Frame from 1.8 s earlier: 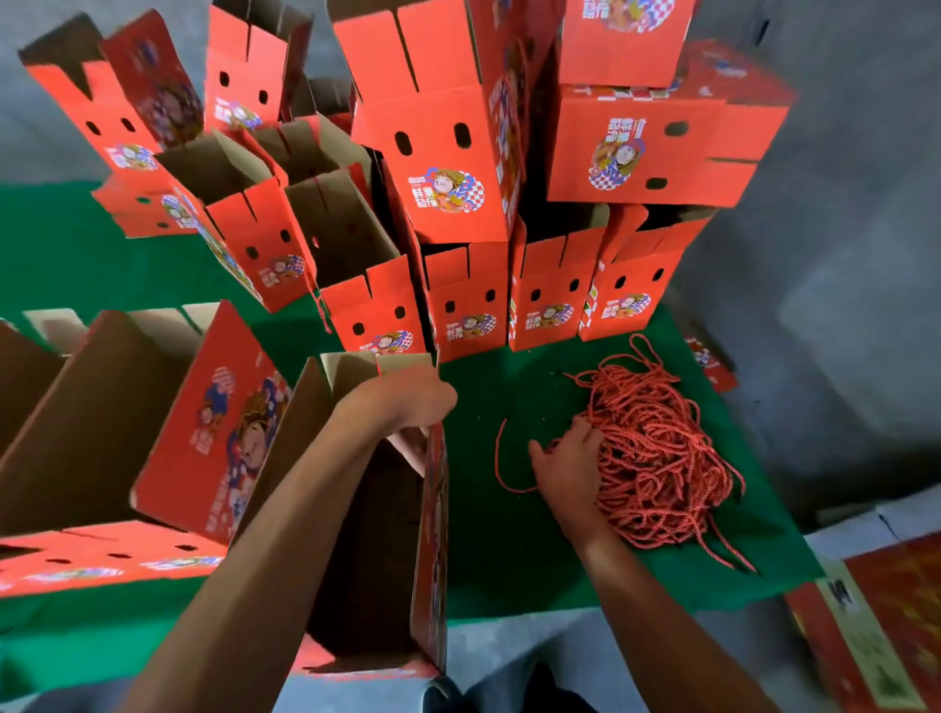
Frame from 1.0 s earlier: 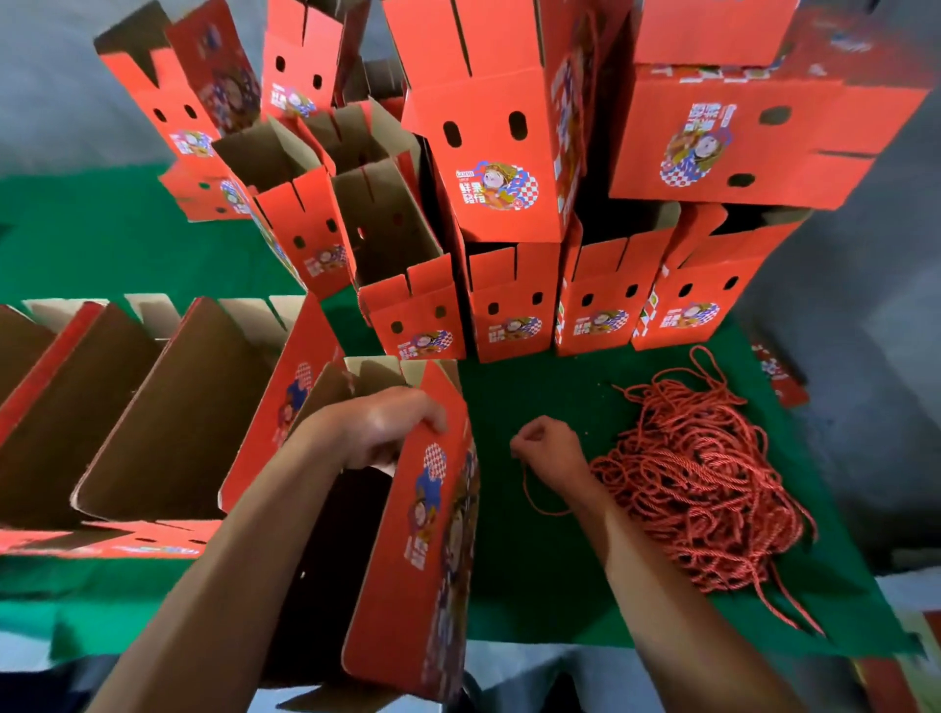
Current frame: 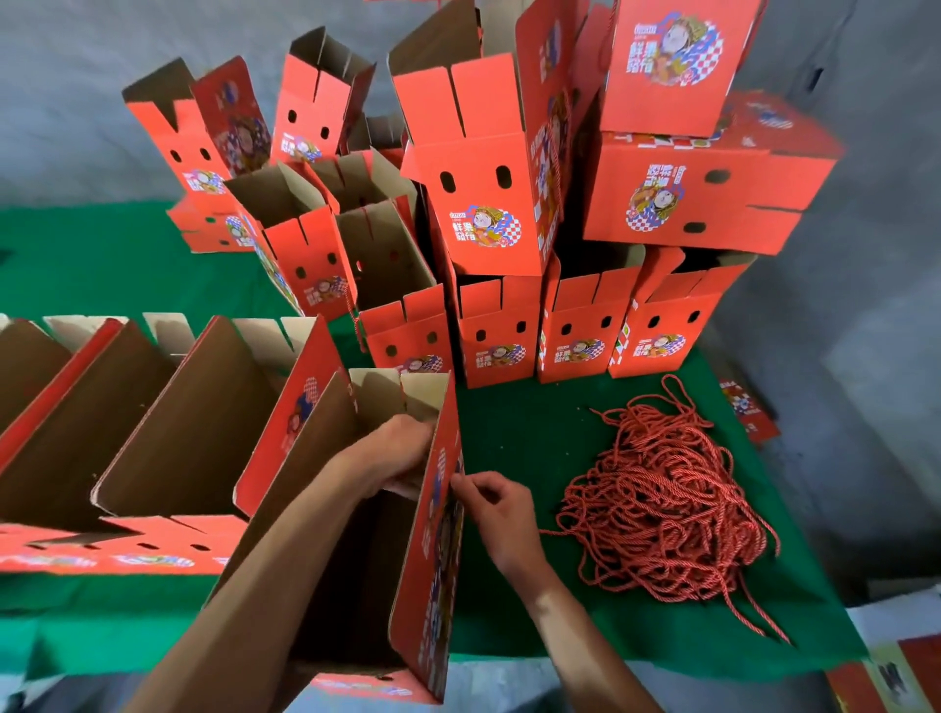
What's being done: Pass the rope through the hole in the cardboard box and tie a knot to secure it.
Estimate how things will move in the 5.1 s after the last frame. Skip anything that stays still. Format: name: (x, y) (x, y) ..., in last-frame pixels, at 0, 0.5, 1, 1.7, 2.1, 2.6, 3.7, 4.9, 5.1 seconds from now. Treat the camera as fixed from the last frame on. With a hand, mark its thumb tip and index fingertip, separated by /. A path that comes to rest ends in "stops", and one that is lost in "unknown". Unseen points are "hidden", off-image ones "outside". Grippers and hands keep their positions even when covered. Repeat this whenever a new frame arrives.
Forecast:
red cardboard gift box: (360, 537) (365, 526) (362, 523) (364, 523) (359, 512) (361, 508) (356, 510) (350, 508) (347, 512)
short red rope: (541, 531) (500, 516) (493, 515) (493, 515) (493, 515) (495, 506) (500, 496) (406, 532) (404, 536)
left hand: (447, 418)/(445, 456) (430, 472)/(424, 475) (452, 428)/(453, 454) (432, 464)/(439, 490) (417, 449)/(423, 474) (419, 466)/(425, 485) (419, 461)/(423, 475) (379, 440)/(394, 475) (384, 427)/(403, 467)
right hand: (455, 476)/(450, 491) (558, 496)/(550, 479) (561, 492)/(566, 498) (567, 396)/(560, 392) (590, 470)/(586, 463) (560, 523)/(561, 509) (534, 498)/(536, 515) (413, 536)/(410, 538) (417, 532)/(417, 537)

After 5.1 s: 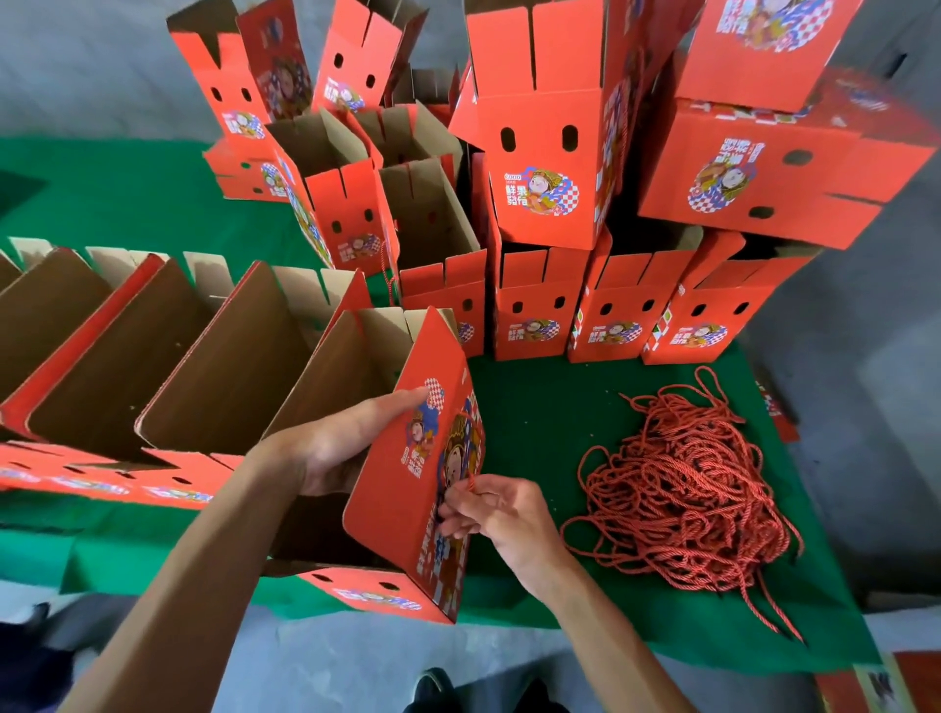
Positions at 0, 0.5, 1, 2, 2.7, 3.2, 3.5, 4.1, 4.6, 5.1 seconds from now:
red cardboard gift box: (385, 468) (393, 465) (395, 469) (403, 473) (482, 419) (429, 474) (396, 482) (379, 486) stops
short red rope: (453, 497) (489, 452) (484, 446) hidden hidden hidden hidden hidden hidden hidden
short red rope: hidden hidden hidden hidden (610, 437) (534, 516) (543, 507) (536, 538) stops
left hand: (429, 388)/(440, 431) (466, 497)/(457, 506) (470, 491)/(475, 513) (326, 414)/(373, 387) (523, 403)/(519, 385) (516, 395)/(520, 388) (494, 403)/(482, 362) (454, 388)/(456, 398) (449, 401)/(445, 416) (462, 376)/(463, 415)
right hand: (448, 495)/(447, 500) (465, 490)/(473, 506) (468, 495)/(480, 508) (508, 465)/(517, 470) (614, 440)/(614, 439) (548, 471)/(542, 469) (576, 512)/(579, 503) (512, 456)/(520, 455) (480, 437)/(477, 436) (479, 440)/(474, 444)

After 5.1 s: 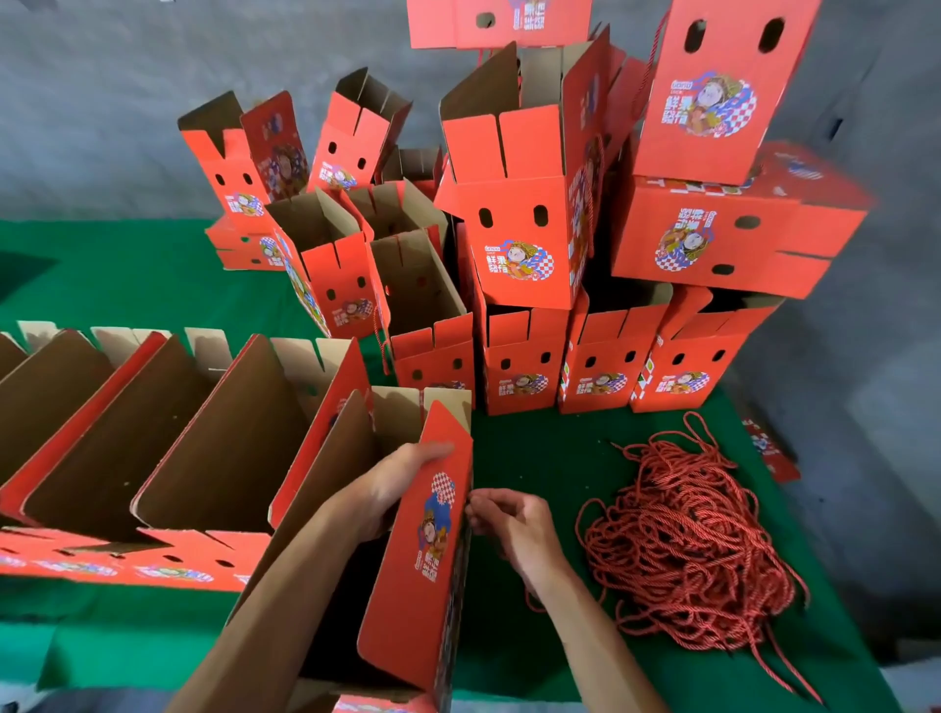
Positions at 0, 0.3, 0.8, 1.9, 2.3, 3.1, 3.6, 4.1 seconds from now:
red cardboard gift box: (379, 551) (376, 552) (381, 544) (380, 516) stops
short red rope: (529, 600) (468, 497) (489, 530) (492, 528) (495, 533) (490, 520) (480, 513) (466, 512)
left hand: (452, 437)/(455, 476) (461, 474)/(462, 494) (442, 494)/(443, 507) (436, 490)/(435, 510) (425, 473)/(426, 502) (423, 479)/(422, 505) (425, 467)/(432, 500) (421, 465)/(442, 515)
right hand: (472, 500)/(468, 505) (466, 495)/(465, 502) (526, 564)/(532, 589) (498, 584)/(498, 585) (481, 628)/(491, 592) (466, 600)/(478, 600) (447, 567)/(455, 570) (445, 560)/(459, 565)

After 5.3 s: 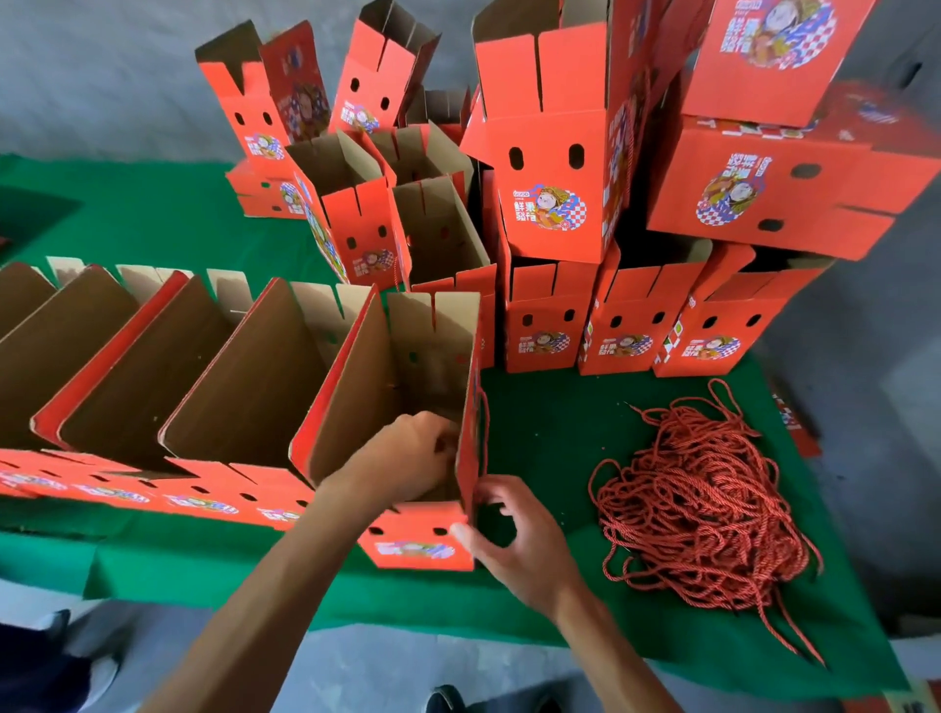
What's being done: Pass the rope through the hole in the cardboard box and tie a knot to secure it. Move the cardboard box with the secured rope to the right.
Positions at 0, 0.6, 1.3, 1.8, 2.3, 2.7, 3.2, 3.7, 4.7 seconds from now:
red cardboard gift box: (404, 434) (455, 403) (449, 263) (371, 154) (430, 99) (419, 104) (419, 120) stops
red cardboard gift box: (265, 397) (265, 397) (265, 397) (265, 397) (265, 397) (245, 357) (334, 410) (428, 425) (374, 465)
short red rope: hidden hidden hidden hidden hidden hidden hidden (600, 503) (495, 477)
left hand: (456, 447)/(465, 449) (500, 433)/(502, 429) (508, 225)/(515, 218) (400, 14)/outside (438, 50)/(466, 41) (374, 277)/(346, 285) (427, 364)/(427, 356) (516, 378)/(513, 384) (453, 395)/(448, 413)
right hand: (455, 527)/(469, 493) (459, 557)/(446, 495) (452, 396)/(437, 321) (371, 237)/(345, 155) (431, 193)/(413, 137) (413, 206)/(413, 154) (522, 335)/(515, 304) (611, 509)/(621, 497) (557, 482)/(560, 471)

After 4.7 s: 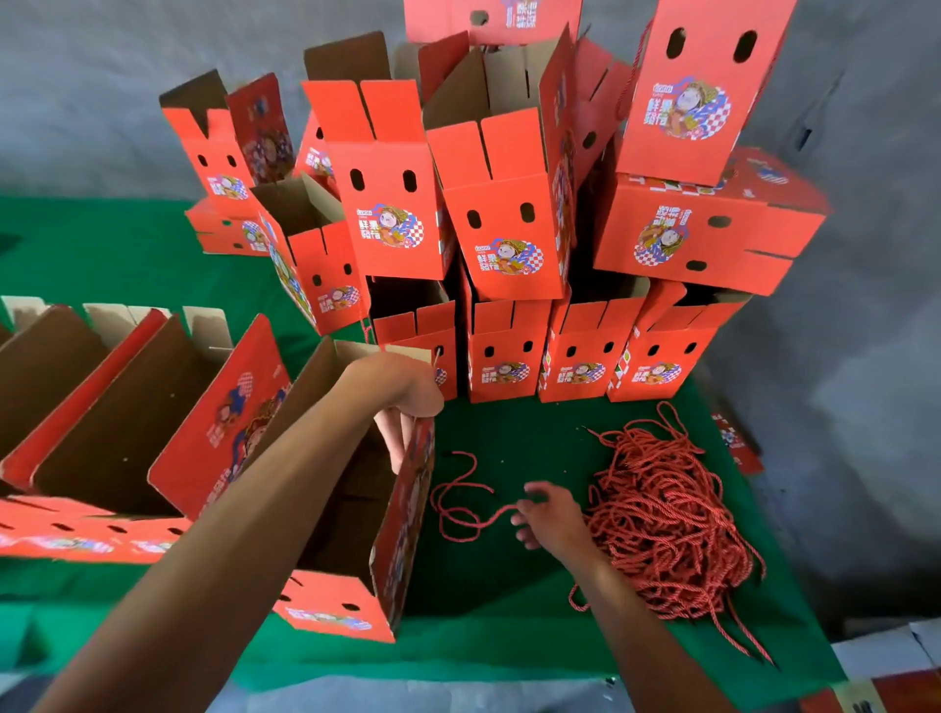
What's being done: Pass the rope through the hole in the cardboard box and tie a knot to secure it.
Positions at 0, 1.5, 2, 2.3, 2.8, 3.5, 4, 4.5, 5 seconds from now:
red cardboard gift box: (350, 492) (369, 488) (364, 485) (361, 485) (381, 469) (388, 468) (462, 457) (470, 456) (436, 446)
short red rope: (463, 504) (454, 514) (454, 514) (462, 512) (461, 497) (481, 491) (526, 506) (510, 483) (483, 470)
left hand: (422, 425)/(417, 442) (431, 395)/(429, 426) (429, 446)/(421, 465) (422, 454)/(415, 466) (430, 403)/(433, 453) (437, 454)/(439, 465) (410, 430)/(462, 430) (506, 381)/(468, 405) (448, 385)/(438, 397)
right hand: (523, 506)/(525, 495) (443, 461)/(441, 467) (440, 456)/(433, 467) (460, 455)/(451, 458) (486, 497)/(497, 493) (541, 473)/(543, 477) (568, 469)/(565, 468) (509, 470)/(506, 467) (504, 466)/(512, 461)

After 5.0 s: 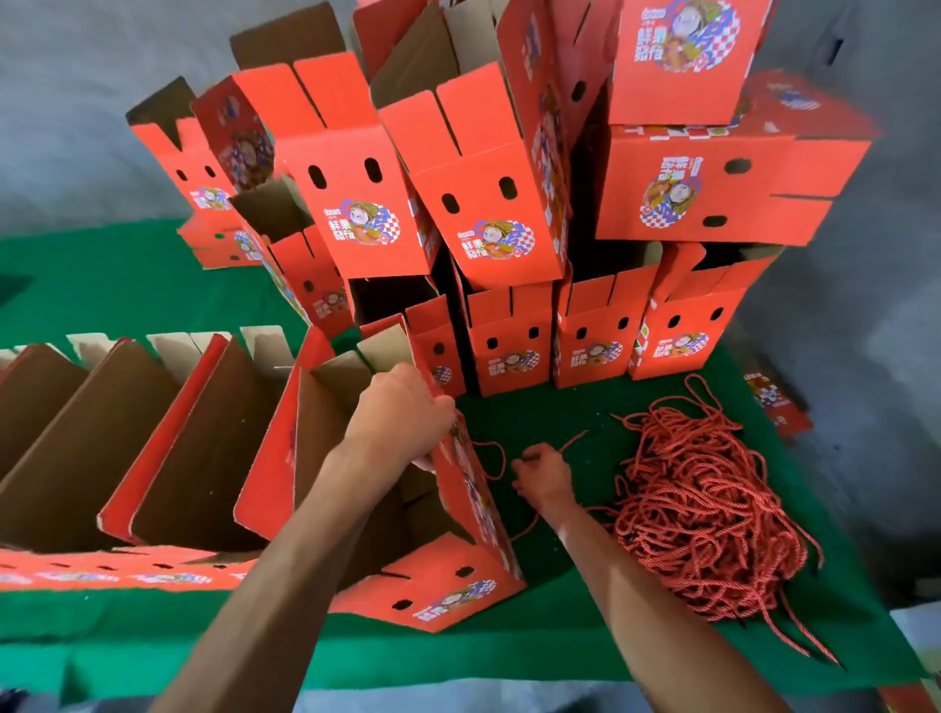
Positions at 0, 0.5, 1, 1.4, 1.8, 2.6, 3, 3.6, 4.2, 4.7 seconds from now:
red cardboard gift box: (409, 485) (375, 469) (368, 459) (373, 463) (377, 464) (372, 465) (376, 469) (370, 472) (368, 482) (370, 481)
short red rope: (497, 470) (484, 500) (492, 495) (473, 476) (480, 488) (463, 497) (471, 471) (467, 456) (469, 467) (468, 466)
left hand: (438, 394)/(429, 409) (438, 412)/(422, 413) (419, 426)/(418, 431) (428, 447)/(433, 459) (425, 425)/(429, 450) (434, 464)/(442, 496) (451, 495)/(442, 512) (445, 488)/(453, 524) (399, 477)/(425, 485) (396, 473)/(431, 484)
right hand: (519, 464)/(527, 457) (478, 450)/(492, 454) (513, 467)/(511, 460) (471, 483)/(465, 494) (457, 481)/(452, 496) (445, 495)/(452, 514) (451, 495)/(451, 512) (451, 491)/(446, 491) (462, 515)/(456, 508) (458, 502)/(453, 508)

